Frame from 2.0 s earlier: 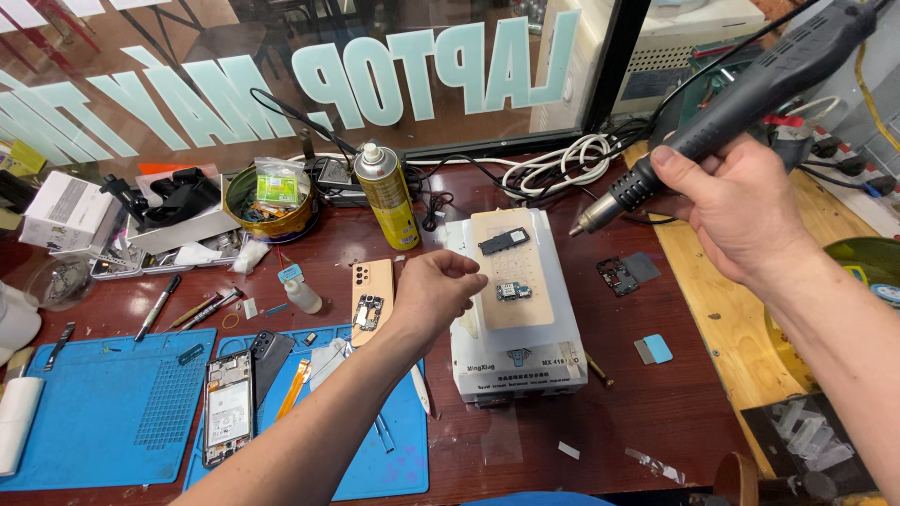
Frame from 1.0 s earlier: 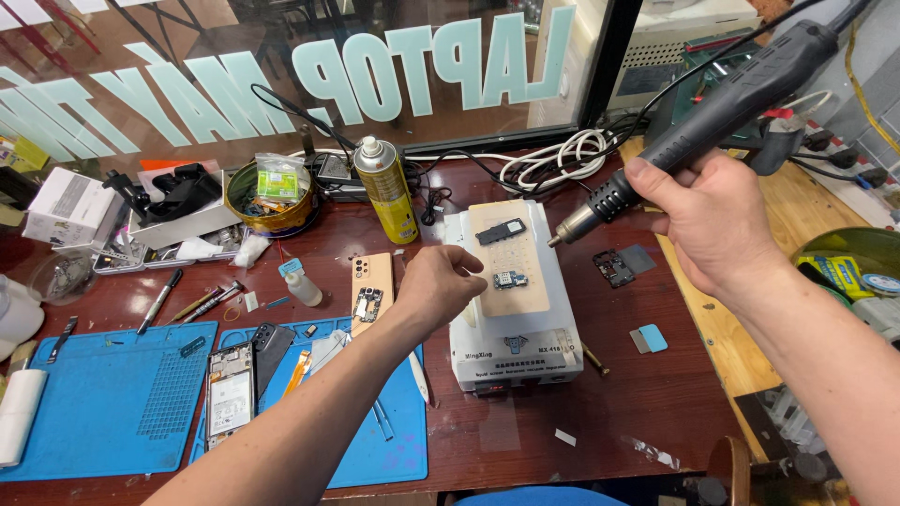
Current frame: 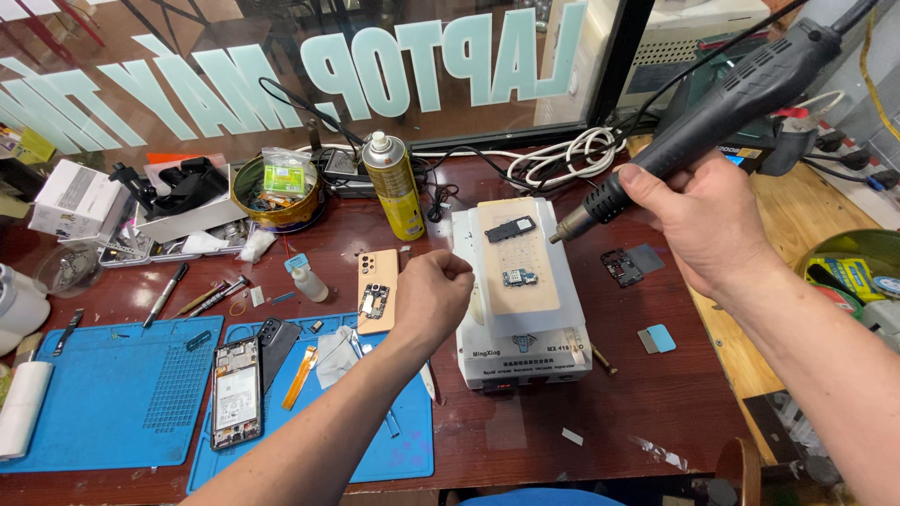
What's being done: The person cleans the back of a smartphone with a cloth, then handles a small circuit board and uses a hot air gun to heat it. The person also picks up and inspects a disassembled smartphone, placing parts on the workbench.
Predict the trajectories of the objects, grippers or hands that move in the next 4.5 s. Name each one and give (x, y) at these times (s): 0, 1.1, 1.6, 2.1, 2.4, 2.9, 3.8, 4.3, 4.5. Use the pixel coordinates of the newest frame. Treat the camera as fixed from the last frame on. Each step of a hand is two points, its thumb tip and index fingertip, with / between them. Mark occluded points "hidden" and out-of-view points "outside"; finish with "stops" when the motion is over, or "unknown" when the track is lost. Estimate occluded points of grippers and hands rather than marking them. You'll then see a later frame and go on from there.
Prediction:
black hot air gun: (702, 126) (707, 114) (703, 111) (699, 117) (699, 117) (692, 128) (691, 194) (705, 181) (693, 168)
left hand: (463, 276)/(465, 273) (453, 280)/(441, 257) (477, 294)/(458, 274) (477, 273)/(458, 258) (479, 276)/(462, 265) (449, 260)/(442, 266) (457, 294)/(453, 290) (464, 300)/(460, 288) (467, 296)/(462, 283)
right hand: (630, 174)/(640, 168) (636, 165)/(651, 158) (632, 158)/(641, 150) (632, 166)/(643, 158) (634, 166)/(644, 157) (625, 177)/(638, 164) (627, 213)/(637, 208) (633, 208)/(644, 205) (627, 196)/(636, 195)

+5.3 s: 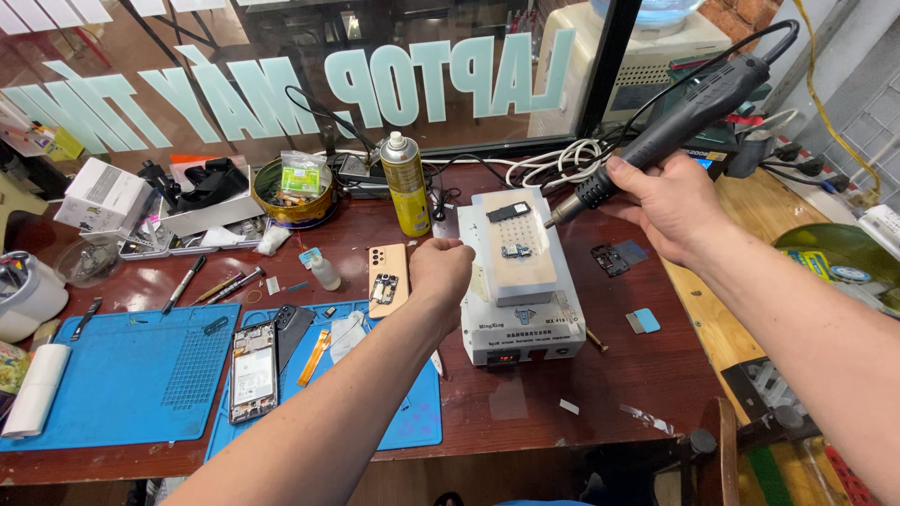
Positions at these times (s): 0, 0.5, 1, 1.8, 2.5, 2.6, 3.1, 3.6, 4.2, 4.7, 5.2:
black hot air gun: (664, 136) (629, 126) (625, 127) (657, 117) (687, 115) (687, 113) (693, 121) (673, 125) (692, 115) (687, 119) (684, 120)
small blue circuit board: (516, 252) (516, 252) (516, 252) (516, 252) (520, 237) stops
left hand: (470, 256)/(462, 247) (456, 267)/(468, 251) (463, 265)/(472, 250) (487, 254)/(484, 254) (507, 242)/(505, 237) (507, 236)/(507, 233) (504, 249)/(513, 233) (458, 221)/(454, 202) (450, 237)/(452, 231) (460, 240)/(464, 236) (477, 241)/(482, 237)
right hand: (613, 165)/(623, 160) (582, 164)/(591, 149) (575, 162)/(583, 153) (606, 155)/(616, 151) (649, 139)/(646, 143) (647, 140)/(644, 144) (650, 147)/(652, 146) (617, 159)/(624, 155) (645, 147)/(647, 142) (639, 149)/(643, 147) (634, 151)/(640, 148)

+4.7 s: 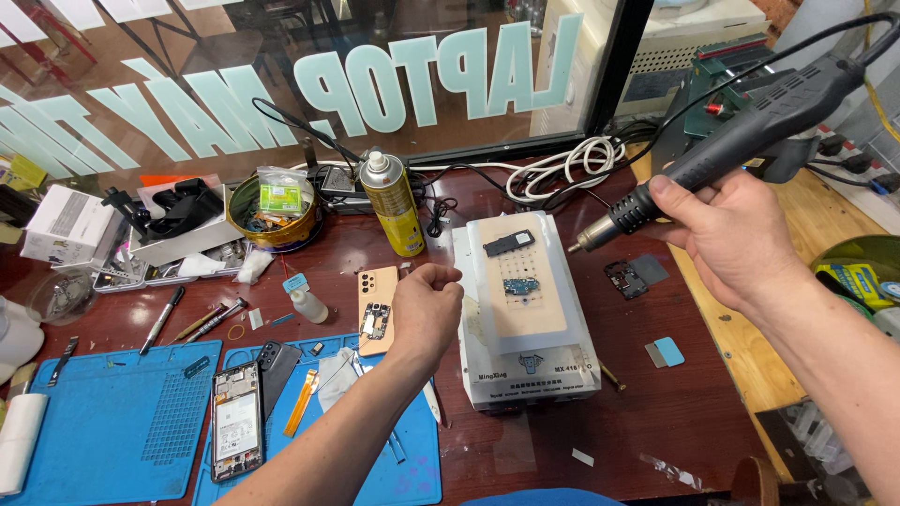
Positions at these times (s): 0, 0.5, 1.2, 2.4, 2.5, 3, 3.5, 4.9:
black hot air gun: (720, 149) (716, 150) (715, 151) (754, 125) (756, 125) (754, 125) (745, 136) (742, 142)
black phone speaker module: (508, 243) (508, 243) (508, 243) (508, 243) (508, 243) (508, 243) (508, 244) (522, 225)
left hand: (453, 287)/(457, 279) (471, 290)/(478, 281) (469, 297)/(478, 287) (538, 312)/(512, 270) (537, 307)/(512, 271) (494, 280)/(485, 253) (487, 249)/(476, 236) (510, 231)/(516, 216)
right hand: (660, 186)/(664, 181) (654, 187)/(660, 182) (653, 184)/(659, 182) (698, 154)/(692, 151) (697, 154)/(691, 151) (701, 157)/(692, 152) (689, 165)/(689, 163) (686, 175)/(686, 172)

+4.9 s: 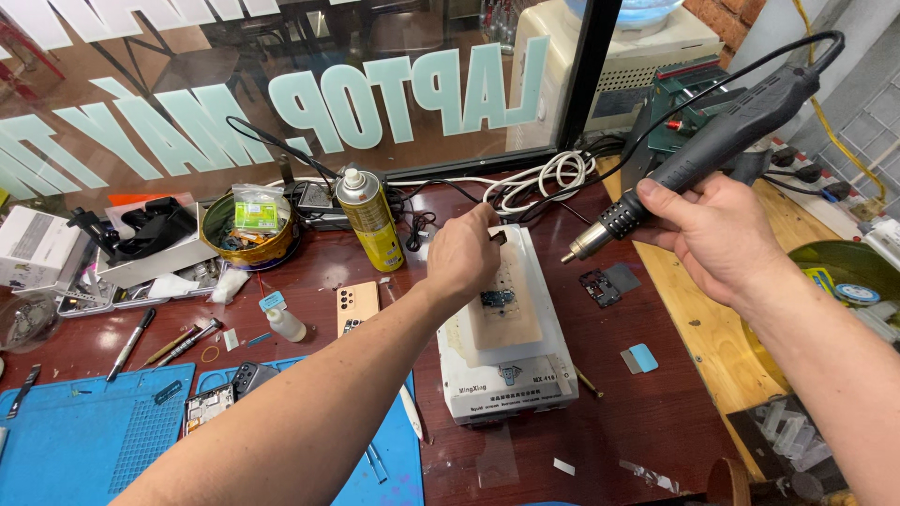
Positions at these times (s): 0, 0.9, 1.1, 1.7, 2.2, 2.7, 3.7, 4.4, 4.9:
black phone speaker module: (498, 239) (498, 249) (498, 250) (498, 253) (491, 251) stops
left hand: (486, 244)/(492, 230) (485, 257)/(489, 238) (486, 260)/(496, 249) (481, 265)/(497, 249) (466, 264)/(492, 223) (466, 302)/(458, 278) (456, 273)/(455, 269) (472, 277)/(472, 282) (476, 292)/(477, 297)
right hand: (648, 189)/(649, 186) (663, 178)/(656, 174) (660, 177)/(653, 174) (656, 183)/(651, 181) (661, 188)/(652, 183) (657, 192)/(654, 185) (648, 195)/(647, 191) (645, 190)/(643, 189) (632, 191)/(633, 182)

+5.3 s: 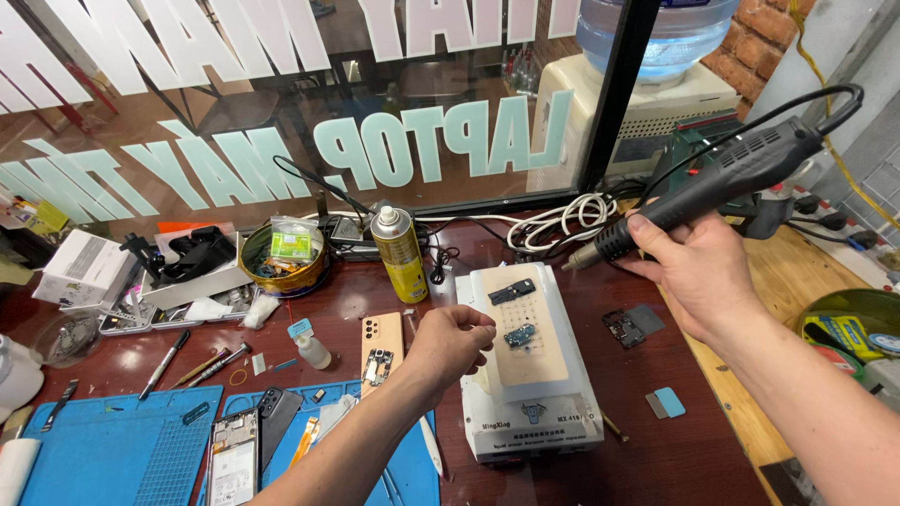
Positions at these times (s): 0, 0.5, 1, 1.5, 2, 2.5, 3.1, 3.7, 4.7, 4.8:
black hot air gun: (696, 194) (684, 190) (686, 196) (702, 205) (721, 201) (736, 192) (730, 197) (727, 200) (731, 204) (735, 201)
left hand: (492, 333)/(495, 336) (485, 343)/(486, 347) (489, 350)/(490, 354) (499, 355)/(498, 351) (490, 352)/(492, 347) (530, 385)/(522, 347) (520, 342)/(507, 327) (514, 351)/(515, 343) (471, 333)/(485, 324) (473, 334)/(485, 324)
right hand: (639, 224)/(648, 215) (627, 216)/(636, 209) (638, 234)/(631, 225) (653, 240)/(650, 230) (667, 234)/(665, 225) (689, 220)/(688, 213) (681, 225)/(680, 221) (680, 229)/(679, 222) (687, 233)/(683, 226) (690, 230)/(688, 224)

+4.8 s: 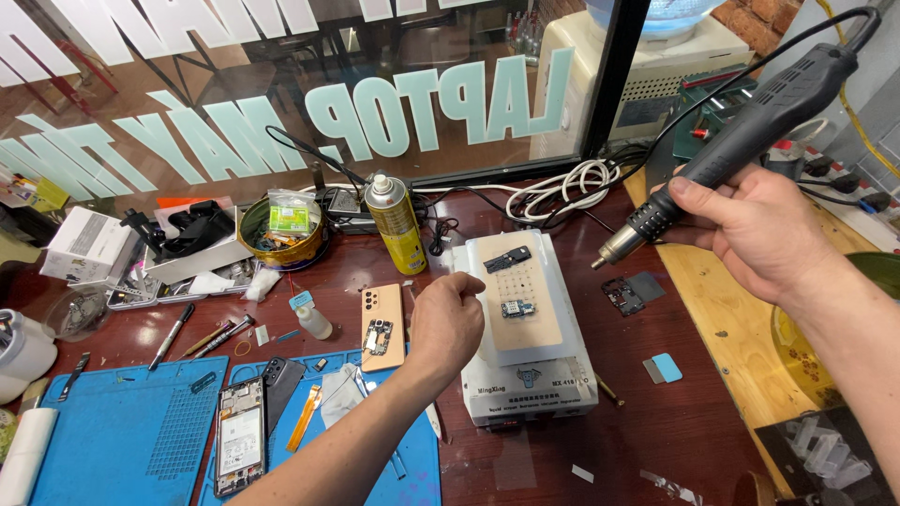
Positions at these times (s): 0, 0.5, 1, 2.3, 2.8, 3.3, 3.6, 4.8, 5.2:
black hot air gun: (727, 152) (732, 146) (790, 188) (792, 172) (765, 182) (769, 194) stops
left hand: (464, 296)/(477, 287) (481, 277)/(489, 265) (639, 222)/(626, 211) (744, 204)/(735, 201) (662, 210)/(659, 212) (605, 211)/(606, 210) (554, 218)/(557, 219) (505, 320)/(495, 308) (502, 321)/(495, 316)
right hand: (680, 184)/(679, 178) (709, 208)/(718, 171) (827, 177)/(797, 158) (781, 197)/(805, 169) (751, 216)/(788, 189) (664, 223)/(659, 218) (646, 230)/(634, 234) (524, 311)/(522, 294) (519, 315)/(518, 298)

